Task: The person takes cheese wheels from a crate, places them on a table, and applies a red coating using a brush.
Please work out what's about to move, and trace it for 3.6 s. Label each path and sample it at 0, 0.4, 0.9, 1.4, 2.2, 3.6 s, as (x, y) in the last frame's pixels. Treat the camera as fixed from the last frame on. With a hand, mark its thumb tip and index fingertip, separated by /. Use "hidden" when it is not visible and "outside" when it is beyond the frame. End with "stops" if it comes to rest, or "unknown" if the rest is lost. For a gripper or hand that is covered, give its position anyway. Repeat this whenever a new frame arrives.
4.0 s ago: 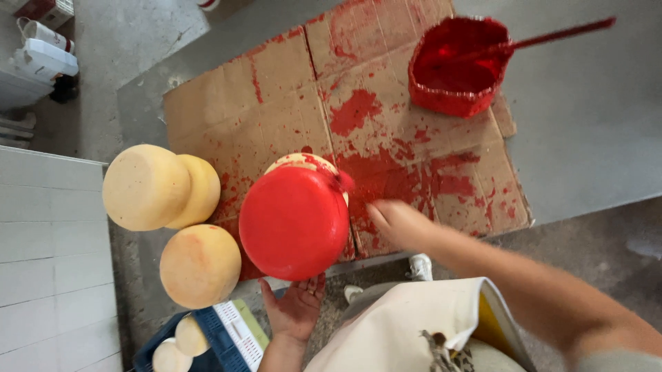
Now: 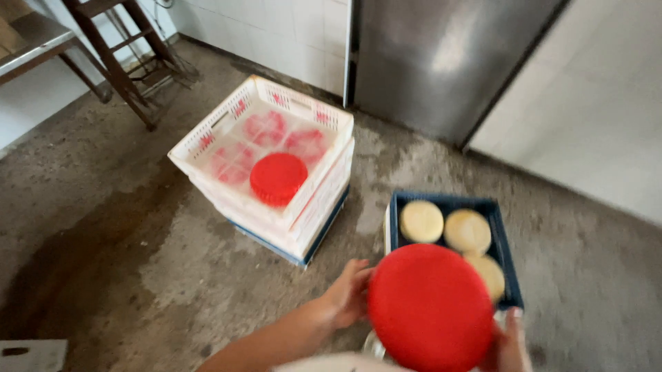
red-coated cheese wheel: (430, 307) (370, 163) (305, 100) (304, 110) (309, 107) hidden
left hand: (366, 263)/(391, 271) (319, 160)/(334, 165) (272, 108)/(287, 113) (279, 116)/(286, 121) (326, 125)/(320, 131) (424, 204)/(410, 210)
right hand: (517, 306)/(474, 309) (418, 148)/(393, 162) (333, 88)/(320, 103) (330, 102)/(323, 119) (327, 179)/(317, 183) (447, 224)/(446, 239)

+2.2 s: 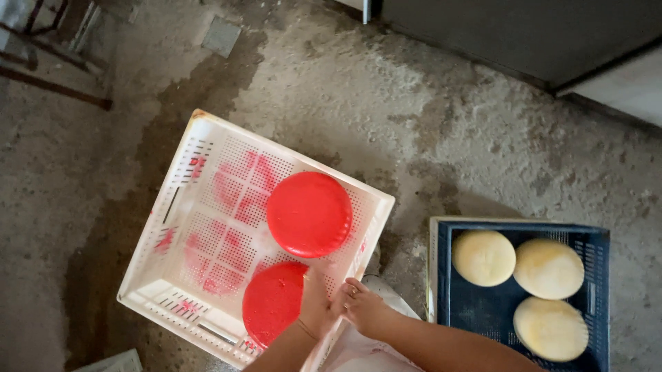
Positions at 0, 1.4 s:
left hand: (344, 283)/(335, 267) (490, 241)/(467, 235)
right hand: (353, 316)/(338, 309) (520, 274)/(513, 281)

